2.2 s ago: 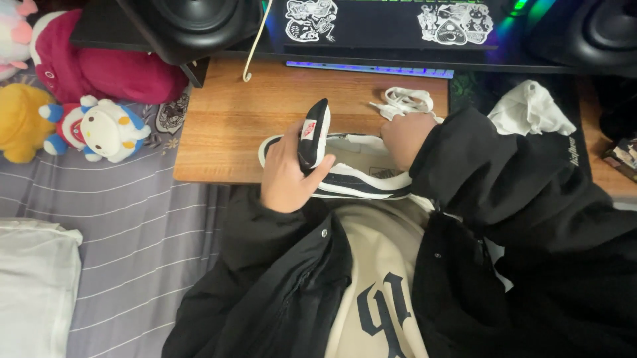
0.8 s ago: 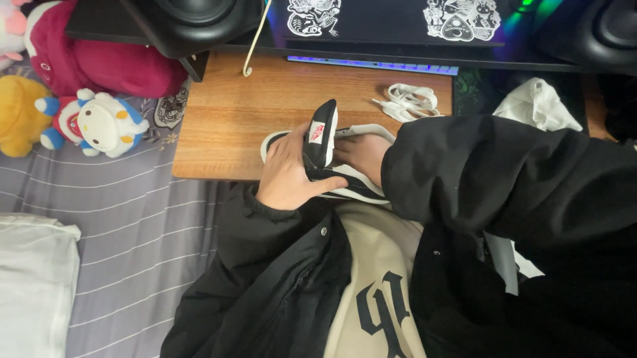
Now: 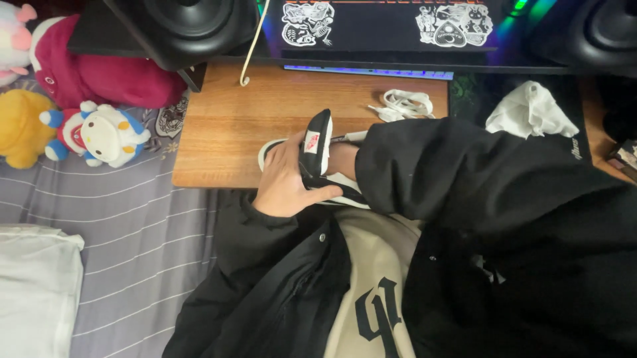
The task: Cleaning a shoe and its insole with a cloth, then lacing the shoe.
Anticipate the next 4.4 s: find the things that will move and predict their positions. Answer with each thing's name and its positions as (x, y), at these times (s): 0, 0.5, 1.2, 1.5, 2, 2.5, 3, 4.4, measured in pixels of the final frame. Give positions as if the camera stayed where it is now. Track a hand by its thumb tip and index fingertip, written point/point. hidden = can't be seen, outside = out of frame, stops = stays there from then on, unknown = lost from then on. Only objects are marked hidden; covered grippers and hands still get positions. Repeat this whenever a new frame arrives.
black and white sneaker: (323, 171) (326, 170) (312, 161) (296, 141) (293, 136) (291, 140) (286, 132) (278, 130)
white shoelace: (404, 104) (404, 104) (404, 104) (404, 104) (404, 104) (404, 104) (404, 104) (440, 127)
white cleaning cloth: (530, 112) (530, 112) (530, 112) (530, 112) (530, 112) (530, 112) (530, 112) (343, 185)
left hand: (347, 194)/(310, 131) (349, 187)/(310, 131) (303, 206)/(283, 165) (307, 162)/(282, 124) (301, 144)/(259, 146) (291, 136)/(288, 130) (293, 137)/(288, 123) (326, 168)/(339, 157)
right hand: (330, 170)/(329, 176) (340, 183)/(336, 182) (332, 140)/(316, 144) (297, 110)/(296, 108) (318, 114)/(297, 97) (315, 120)/(302, 108) (444, 114)/(445, 99) (370, 111)/(373, 103)

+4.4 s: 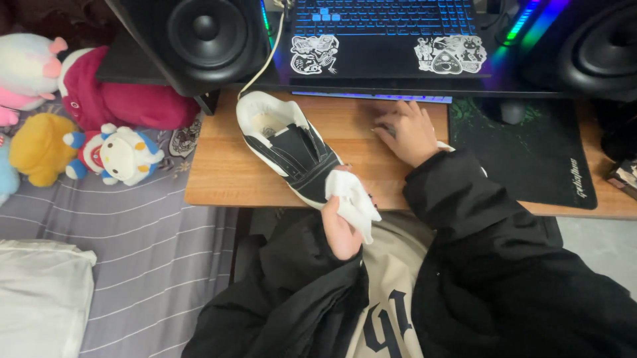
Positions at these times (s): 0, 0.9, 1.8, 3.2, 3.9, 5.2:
white shoelace: (444, 146) (406, 133) (408, 139) (413, 136) (413, 138) (419, 147)
white cleaning cloth: (352, 201) (350, 191) (352, 179) (374, 198) (368, 188) (382, 201)
left hand: (336, 185)/(348, 175) (342, 194)/(329, 169) (338, 204)/(335, 198) (373, 195)/(371, 197) (360, 190)/(361, 188) (377, 198)/(372, 203)
right hand: (377, 131)/(380, 124) (414, 102)/(416, 99) (362, 190)/(355, 187) (382, 186)/(380, 185) (376, 177)/(365, 160) (499, 93)/(500, 114)

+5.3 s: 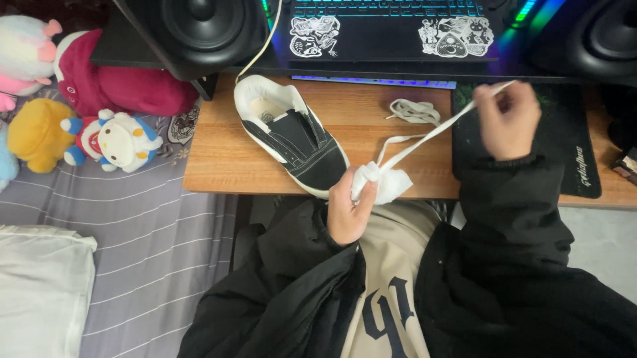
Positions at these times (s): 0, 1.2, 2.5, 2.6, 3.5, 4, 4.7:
white shoelace: (419, 129) (413, 128) (407, 134) (410, 135) (417, 124) (425, 144) (402, 146)
left hand: (372, 181)/(371, 182) (384, 189)/(381, 183) (378, 186)/(377, 184) stops
right hand: (482, 90)/(488, 96) (415, 170)/(420, 170) (422, 133)/(429, 136) (441, 111)/(447, 114) (381, 162)/(393, 167) (467, 98)/(473, 111) (390, 157)/(395, 163)

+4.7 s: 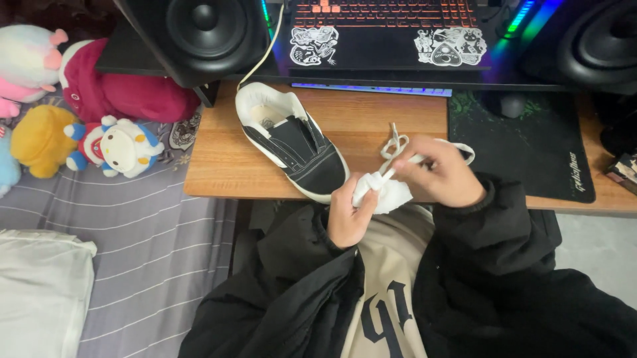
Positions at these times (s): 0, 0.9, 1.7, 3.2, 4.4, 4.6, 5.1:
white shoelace: (400, 151) (440, 153) (421, 148) (447, 150) (439, 154) stops
white cleaning cloth: (381, 192) (379, 194) (379, 193) (378, 192) (375, 173) (379, 178) (519, 137)
left hand: (372, 189)/(374, 187) (371, 187)/(371, 191) (369, 189)/(371, 190) (369, 186)/(371, 186) (372, 191)/(357, 171) (384, 209)/(368, 176) (375, 198)/(382, 196)
right hand: (389, 162)/(394, 168) (381, 178)/(386, 182) (418, 128)/(425, 109) (382, 169)/(394, 178) (424, 176)/(422, 137) (373, 195)/(367, 163) (513, 138)/(530, 131)

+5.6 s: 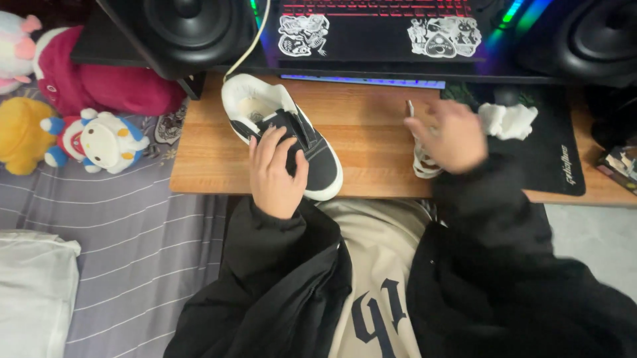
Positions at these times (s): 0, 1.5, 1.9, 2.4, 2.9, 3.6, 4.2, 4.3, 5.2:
black and white sneaker: (282, 135) (299, 142) (299, 141) (298, 141) (296, 143) (296, 142) (296, 143) (298, 142) (294, 151)
white shoelace: (425, 157) (431, 142) (437, 141) (422, 149) (433, 110) (428, 129) (419, 135) (427, 109) (407, 122)
left hand: (299, 149)/(295, 143) (322, 152)/(320, 152) (323, 153)/(318, 146) (322, 145)/(319, 148) (311, 148)/(311, 154) (308, 156)/(313, 157) (289, 165)/(286, 151) (292, 164)/(289, 153) (308, 166)/(306, 165)
right hand: (405, 121)/(425, 112) (338, 146)/(342, 142) (330, 148)/(335, 147) (403, 120)/(420, 110) (461, 110)/(464, 101) (427, 130)/(422, 123) (432, 84)/(436, 83) (457, 45)/(457, 48) (332, 168)/(332, 166)

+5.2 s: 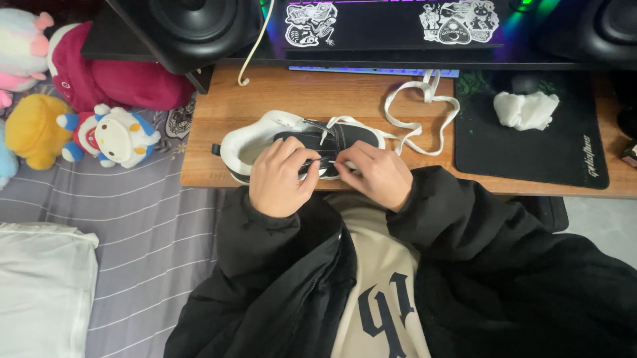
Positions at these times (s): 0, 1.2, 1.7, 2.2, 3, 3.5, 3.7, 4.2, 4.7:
left hand: (317, 162)/(314, 161) (317, 159)/(328, 154) (317, 154)/(322, 155) (305, 139)/(305, 137) (309, 139)/(310, 136) (309, 134)/(309, 131) (309, 134)/(312, 129) (313, 136)/(318, 126) (312, 139)/(312, 133)
right hand: (341, 164)/(341, 162) (321, 169)/(333, 155) (324, 167)/(334, 148) (322, 138)/(323, 136) (314, 132)/(310, 129) (319, 135)/(318, 118) (316, 135)/(324, 129) (316, 141)/(331, 131) (314, 147)/(332, 133)

